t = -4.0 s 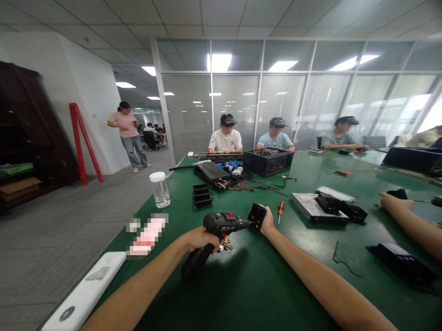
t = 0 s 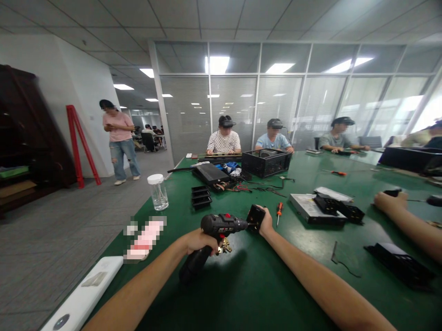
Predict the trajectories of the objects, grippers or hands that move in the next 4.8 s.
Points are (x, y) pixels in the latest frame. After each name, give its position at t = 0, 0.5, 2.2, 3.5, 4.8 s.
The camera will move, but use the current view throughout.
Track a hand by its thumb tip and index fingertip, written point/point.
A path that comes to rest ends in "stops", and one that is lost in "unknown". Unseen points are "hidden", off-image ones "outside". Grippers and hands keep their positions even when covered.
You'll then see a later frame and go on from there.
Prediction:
black and red cordless drill: (215, 227) (214, 227) (186, 231) (180, 232) (181, 232)
small brass clip: hidden hidden (254, 233) hidden (236, 246)
left hand: (217, 251)/(220, 250) (215, 251)/(221, 249) (178, 248)/(181, 241) (172, 250)/(175, 245) (173, 250)/(177, 243)

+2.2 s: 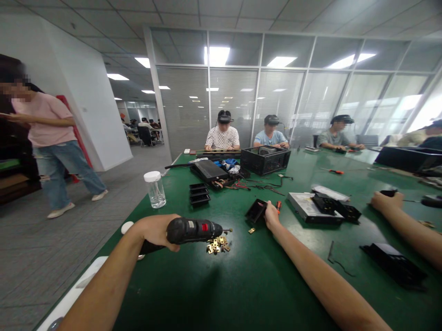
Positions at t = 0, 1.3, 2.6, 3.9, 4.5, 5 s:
black and red cordless drill: (184, 232) (178, 234) (179, 234) (178, 217) (207, 219) (209, 221)
black plastic housing: (256, 212) (257, 217) (257, 217) (244, 213) (257, 207) (258, 207)
small brass clip: (252, 231) hidden (235, 246) (230, 252) stops
left hand: (176, 250)/(179, 242) (170, 253)/(173, 247) (171, 252)/(175, 245) (179, 238)/(187, 228) (216, 238)/(220, 235) (216, 243)/(221, 238)
right hand: (268, 201)/(265, 203) (226, 236)/(223, 231) (235, 241)/(236, 238) (251, 214)/(249, 200) (269, 196)/(251, 199) (267, 193)/(253, 193)

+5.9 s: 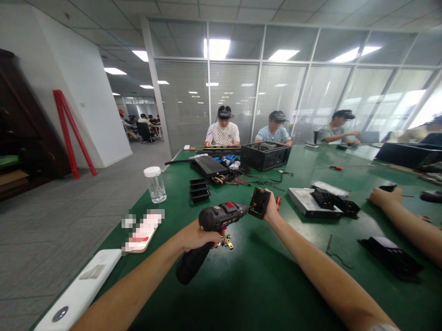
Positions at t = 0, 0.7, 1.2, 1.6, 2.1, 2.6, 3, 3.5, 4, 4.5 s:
black and red cordless drill: (213, 221) (213, 221) (213, 221) (213, 221) (213, 222) (213, 221) (213, 221) (213, 221) (221, 228) (220, 227)
right hand: (266, 190)/(259, 191) (266, 190)/(260, 192) (267, 190)/(260, 191) (266, 190)/(261, 192) (267, 190)/(261, 193) (266, 190)/(261, 192) (266, 190)/(261, 192) (266, 190)/(258, 191) (263, 200)/(258, 204) (261, 200)/(258, 204)

